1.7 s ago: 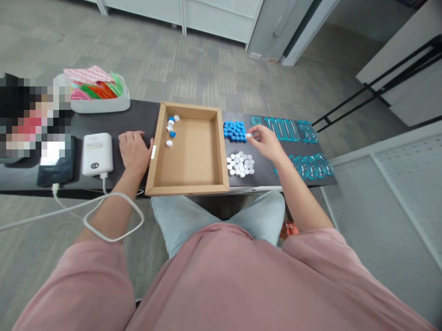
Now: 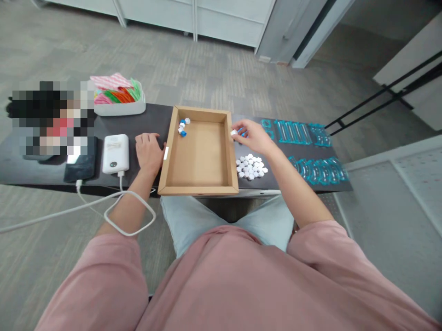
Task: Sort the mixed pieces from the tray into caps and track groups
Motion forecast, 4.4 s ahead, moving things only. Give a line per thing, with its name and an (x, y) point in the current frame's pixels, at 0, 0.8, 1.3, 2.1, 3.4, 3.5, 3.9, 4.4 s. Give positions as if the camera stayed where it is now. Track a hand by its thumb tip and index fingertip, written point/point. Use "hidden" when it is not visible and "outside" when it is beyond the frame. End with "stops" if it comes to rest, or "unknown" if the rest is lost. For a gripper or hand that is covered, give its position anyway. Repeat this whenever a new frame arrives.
white cap: (233, 132) (267, 166) stops
blue cap: (183, 133) (183, 133) (183, 133) (259, 125) (259, 140) stops
white cap: (180, 130) (180, 130) (180, 130) (180, 130) (180, 133) (180, 134) (213, 119) (264, 153)
left hand: (163, 144)/(161, 138) (159, 143)/(159, 138) (164, 144)/(161, 138) (161, 143)/(159, 138) (163, 144)/(161, 138) (163, 144)/(161, 138) (161, 144)/(160, 137) (155, 142)/(156, 138)
right hand: (231, 137)/(231, 131) (271, 159)/(265, 151) (185, 137)/(184, 132) (256, 130)/(259, 124) (181, 137)/(177, 134) (183, 137)/(177, 134) (210, 121)/(207, 119) (262, 155)/(266, 154)

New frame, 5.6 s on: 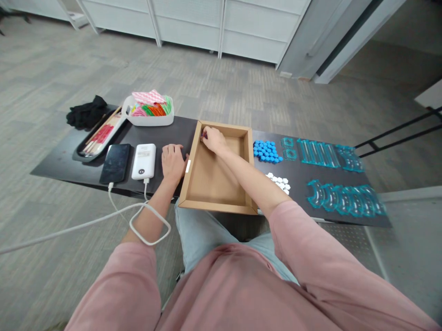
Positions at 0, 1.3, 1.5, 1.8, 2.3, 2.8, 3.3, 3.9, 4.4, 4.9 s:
blue cap: (204, 136) (204, 136) (204, 136) (203, 136) (213, 139) (282, 146) (279, 152) stops
white cap: (209, 135) (209, 135) (209, 135) (209, 135) (209, 135) (209, 135) (209, 135) (243, 133) (280, 131) (297, 190)
left hand: (186, 156)/(184, 149) (179, 153)/(180, 149) (182, 154)/(182, 149) (184, 156)/(183, 149) (185, 155)/(183, 149) (181, 155)/(182, 150) (180, 154)/(182, 150) (185, 155)/(184, 149) (184, 153)/(182, 148) (180, 149)/(174, 144)
right hand: (202, 139)/(202, 137) (287, 167)/(281, 159) (241, 148)/(236, 144) (204, 135)/(203, 136) (214, 142)/(209, 137) (281, 150)/(277, 145) (275, 138)/(269, 131) (206, 139)/(205, 138) (273, 136)/(275, 129) (296, 192)/(292, 187)

